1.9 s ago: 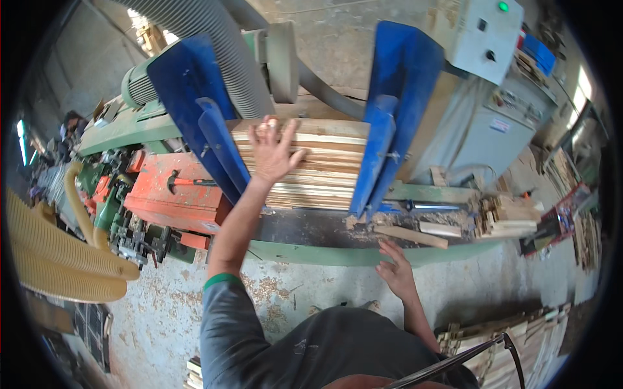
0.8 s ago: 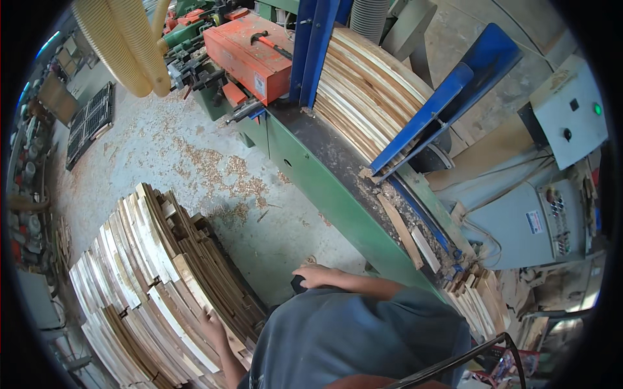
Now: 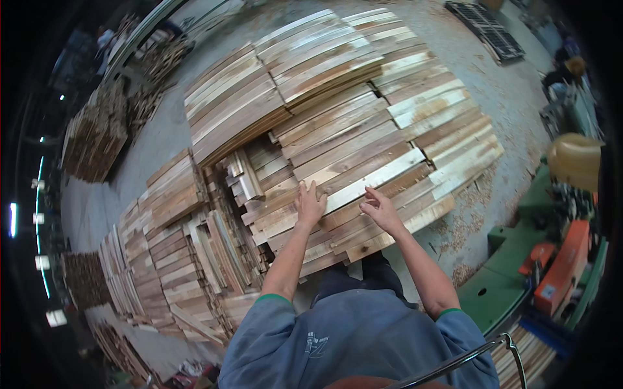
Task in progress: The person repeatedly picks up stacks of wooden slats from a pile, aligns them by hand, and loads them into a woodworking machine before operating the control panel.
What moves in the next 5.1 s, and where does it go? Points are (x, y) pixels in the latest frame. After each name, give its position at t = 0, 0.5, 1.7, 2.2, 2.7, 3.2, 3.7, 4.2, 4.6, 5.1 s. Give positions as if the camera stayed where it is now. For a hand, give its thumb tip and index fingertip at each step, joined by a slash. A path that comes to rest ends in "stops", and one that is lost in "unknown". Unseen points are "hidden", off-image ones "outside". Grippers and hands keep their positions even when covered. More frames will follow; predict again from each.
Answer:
bundle of wooden slats: (245, 138) (245, 138) (290, 184) (309, 260) (379, 302) (469, 325) (508, 360) hidden hidden hidden
left hand: (322, 193)/(308, 179) (202, 179)/(208, 187) (294, 239)/(278, 230) (263, 241)/(315, 235) (365, 276)/(406, 280) (480, 307)/(486, 311) (499, 376)/(520, 341) unknown
right hand: (361, 208)/(367, 188) (324, 202)/(324, 179) (292, 203)/(292, 202) (333, 291)/(312, 279) (374, 353)/(388, 317) (446, 366)/(469, 346) (480, 377)/(492, 357) unknown

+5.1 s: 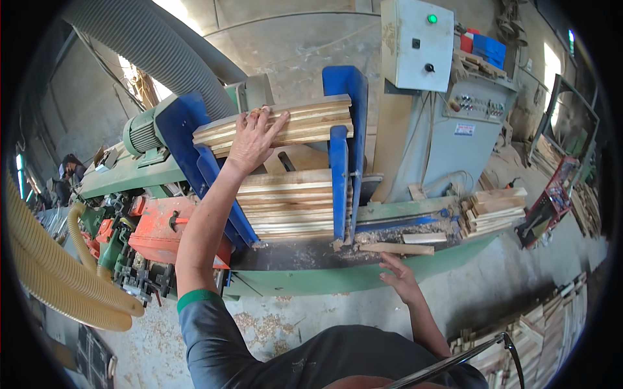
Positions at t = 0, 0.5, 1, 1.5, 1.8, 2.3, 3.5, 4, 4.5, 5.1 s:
bundle of wooden slats: (275, 125) (279, 165) (276, 162) (274, 180) (274, 180) hidden hidden hidden hidden hidden
left hand: (269, 144)/(286, 112) (276, 174)/(265, 146) (282, 172)/(268, 149) (304, 310)/(291, 305) outside outside unknown
right hand: (381, 278)/(382, 255) (378, 288)/(379, 268) (370, 297)/(369, 281) (374, 313)/(366, 305) (379, 339)/(367, 336) outside outside outside outside (418, 387)/outside

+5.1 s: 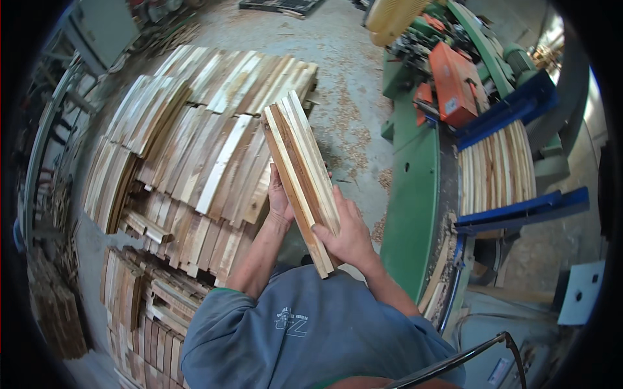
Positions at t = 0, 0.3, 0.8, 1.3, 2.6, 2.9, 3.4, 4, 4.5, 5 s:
bundle of wooden slats: (303, 180) (375, 181) (428, 191) (472, 179) (566, 156) (551, 167) (524, 170) stops
left hand: (272, 161)/(312, 151) (358, 150)/(392, 153) (430, 161)/(452, 178) (485, 145)/(478, 154) (558, 146)/(579, 147) (546, 151)/(565, 160) (528, 171)/(544, 155) (506, 171)/(520, 155) (323, 184)/(320, 182) (306, 213)/(302, 212)
right hand: (318, 229)/(337, 189) (392, 222)/(398, 198) (440, 232)/(446, 215) (480, 194)/(469, 183) (474, 222)/(490, 228) (460, 228)/(475, 235) (445, 225)/(457, 233) (404, 226)/(415, 229) (344, 279)/(345, 282) (373, 257)/(375, 254)

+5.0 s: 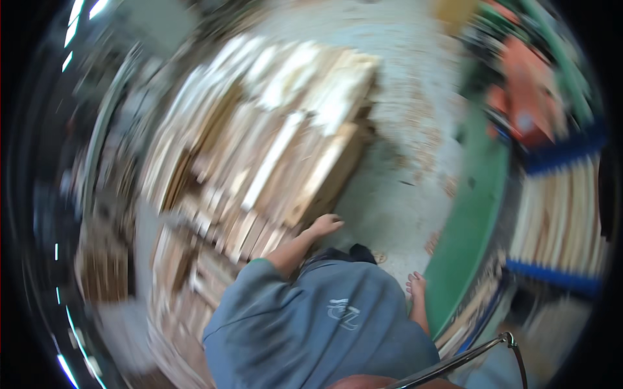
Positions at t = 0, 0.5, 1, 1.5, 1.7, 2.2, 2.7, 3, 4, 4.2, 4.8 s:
bundle of wooden slats: hidden (175, 184) (175, 184) (177, 186) (181, 192) (213, 189) (241, 238) (276, 232) (488, 204) (525, 200) (572, 139)
left hand: (340, 223)/(339, 220) (205, 249)/(223, 252) (162, 216)/(172, 217) (165, 218)/(173, 216) (180, 222)/(185, 220) (218, 223)/(230, 220) (203, 235)/(223, 215) (230, 220)/(265, 204) (501, 208)/(501, 198) (529, 226)/(530, 177) (581, 159)/(587, 122)
right hand: (408, 274)/(413, 269) (283, 213)/(279, 193) (258, 205)/(255, 187) (259, 205)/(256, 186) (248, 205)/(247, 183) (208, 199)/(215, 200) (244, 248)/(235, 253) (285, 267)/(268, 258) (471, 247)/(497, 225) (507, 245)/(512, 217) unknown

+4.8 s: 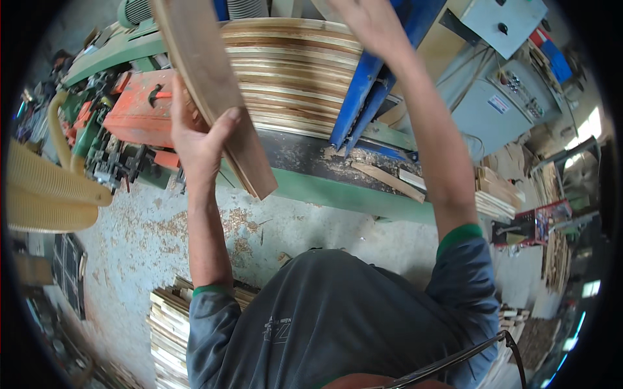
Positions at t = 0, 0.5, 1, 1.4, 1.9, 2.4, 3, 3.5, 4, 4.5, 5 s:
bundle of wooden slats: (212, 88) (159, 128) outside outside outside outside (298, 7) (294, 16) (287, 24) stops
left hand: (242, 107)/(190, 69) (176, 155)/(148, 132) unknown
right hand: outside (314, 6)/outside (394, 80)/(409, 50) (422, 217)/(434, 201) (388, 260)/(399, 250) (370, 256)/(379, 247) (360, 258)/(367, 247) (349, 249)/(352, 239) (354, 254)/(355, 246) (384, 274)/(387, 272) (358, 244)/(356, 237)

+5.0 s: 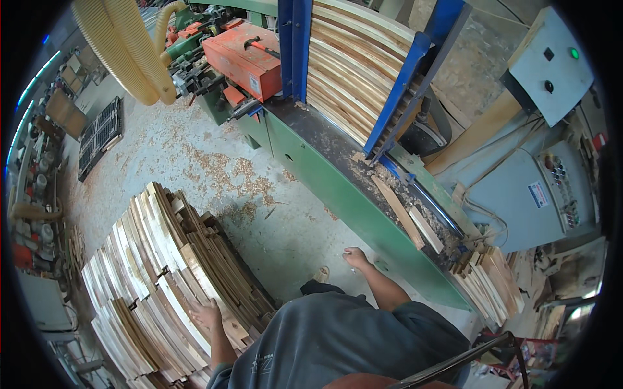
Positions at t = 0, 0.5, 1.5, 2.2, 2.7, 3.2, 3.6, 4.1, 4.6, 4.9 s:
right hand: (343, 255)/(345, 250) (345, 296)/(348, 288) (351, 282)/(351, 277) (345, 293)/(343, 285) (343, 301)/(341, 293) stops

